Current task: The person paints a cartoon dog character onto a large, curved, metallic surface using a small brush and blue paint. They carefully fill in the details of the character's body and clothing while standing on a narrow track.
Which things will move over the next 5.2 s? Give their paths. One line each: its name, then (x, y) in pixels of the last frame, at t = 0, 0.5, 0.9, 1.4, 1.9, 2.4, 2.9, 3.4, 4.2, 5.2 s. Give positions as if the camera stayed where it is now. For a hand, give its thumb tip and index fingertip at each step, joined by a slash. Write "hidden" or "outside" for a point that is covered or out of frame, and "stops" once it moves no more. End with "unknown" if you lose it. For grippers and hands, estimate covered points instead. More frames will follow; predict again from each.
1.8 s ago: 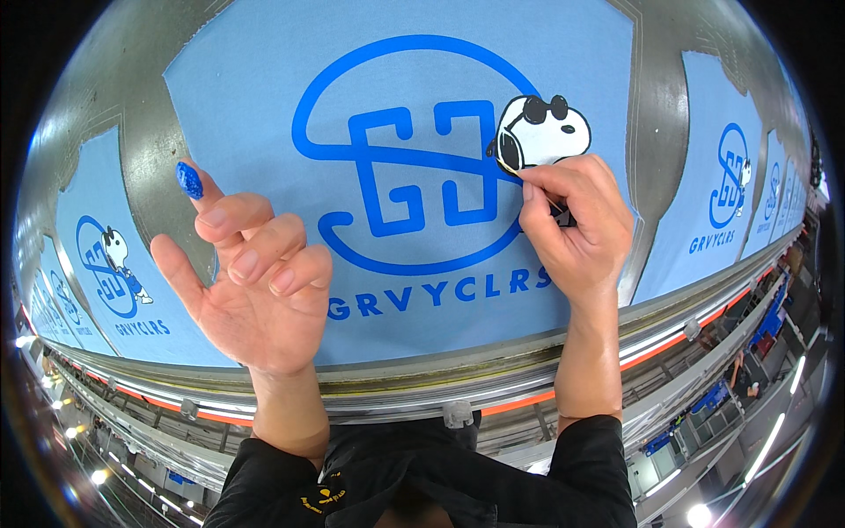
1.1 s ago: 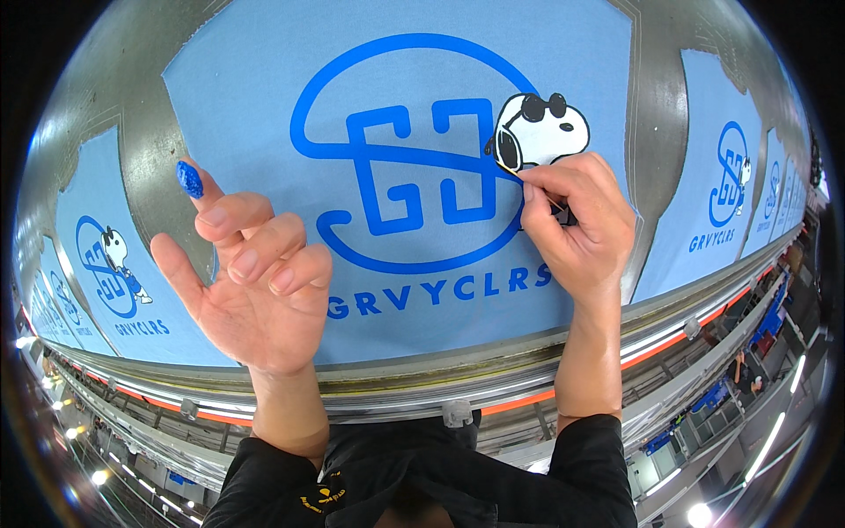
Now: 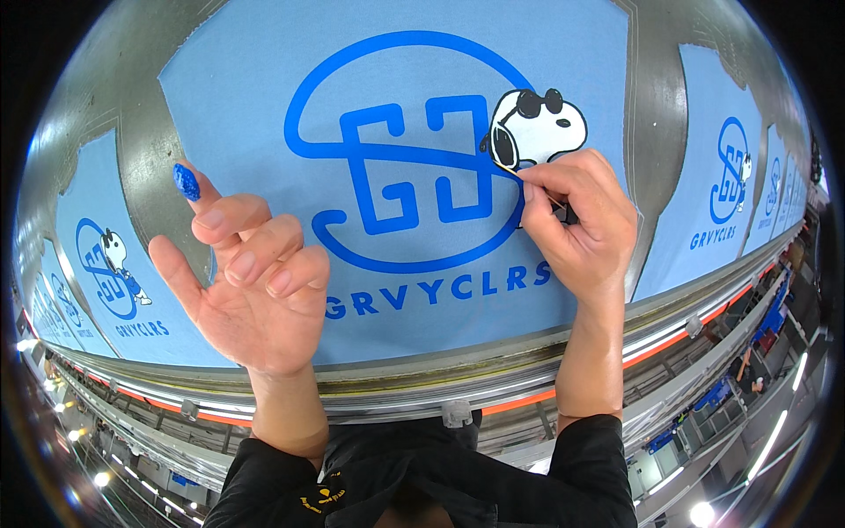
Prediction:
thin wooden toothpick: (523, 178) (522, 177) (532, 171) (544, 173) (541, 164) (526, 163) (528, 165) (625, 188) (551, 213) (549, 209)
right hand: (531, 191)/(531, 179) (531, 189)/(530, 177) (537, 184)/(538, 175) (545, 172)/(553, 159) (528, 165)/(540, 153) (517, 166)/(525, 155) (520, 169)/(528, 157) (618, 202)/(627, 186) (557, 223)/(561, 211) (553, 218)/(556, 206)

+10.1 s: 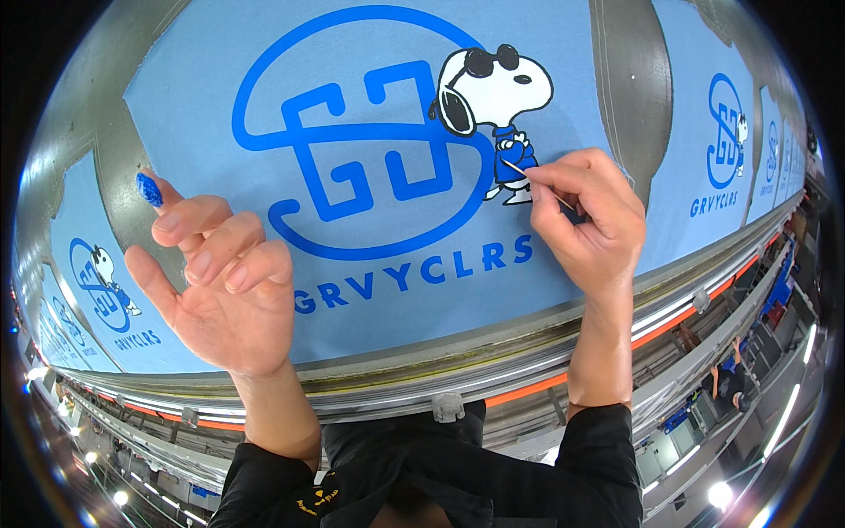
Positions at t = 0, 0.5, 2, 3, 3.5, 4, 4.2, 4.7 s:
thin wooden toothpick: (532, 180) (549, 176) hidden (568, 163) (561, 164) (563, 162) (578, 175) (503, 235)
left hand: (133, 258)/(149, 171) (135, 257)/(151, 170) (262, 230)/(445, 198) (223, 242)/(400, 182) (221, 242)/(397, 181) (223, 241)/(400, 181) (228, 241)/(407, 186) unknown
right hand: (537, 188)/(537, 175) (553, 188)/(555, 173) (549, 200)/(556, 179) (554, 168)/(567, 158) (547, 163)/(560, 155) (548, 162)/(559, 155) (557, 171)/(572, 161) (505, 239)/(510, 225)

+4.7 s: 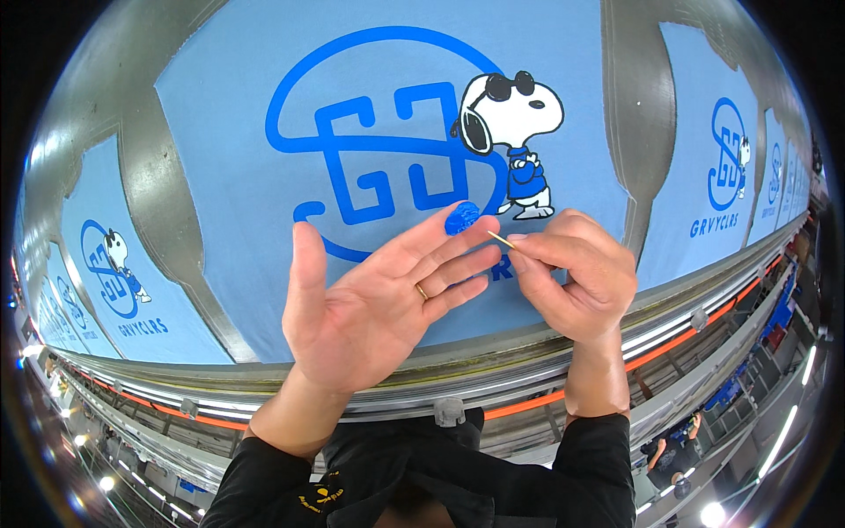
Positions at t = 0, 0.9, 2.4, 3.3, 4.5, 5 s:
thin wooden toothpick: (512, 247) (562, 202) (553, 184) (554, 194) (555, 194) (577, 181)
right hand: (514, 251)/(519, 238) (567, 213)/(572, 195) (563, 199)/(563, 186) (567, 201)/(564, 191) (563, 207)/(561, 195) (570, 198)/(575, 184)

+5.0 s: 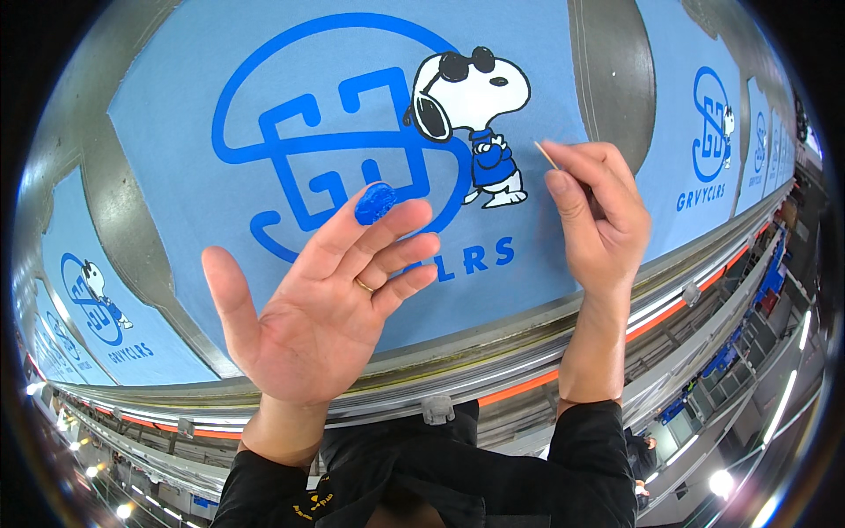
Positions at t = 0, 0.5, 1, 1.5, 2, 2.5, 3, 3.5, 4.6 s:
thin wooden toothpick: (551, 160) (548, 177) (539, 170) (542, 174) (542, 171) (540, 171) (594, 158) (553, 154) (527, 172)
right hand: (544, 179)/(548, 164) (531, 178)/(548, 167) (531, 172)/(543, 166) (527, 173)/(544, 168) (526, 174)/(543, 168) (524, 173)/(543, 168) (583, 162)/(598, 148) (560, 175)/(565, 162) (532, 177)/(536, 169)

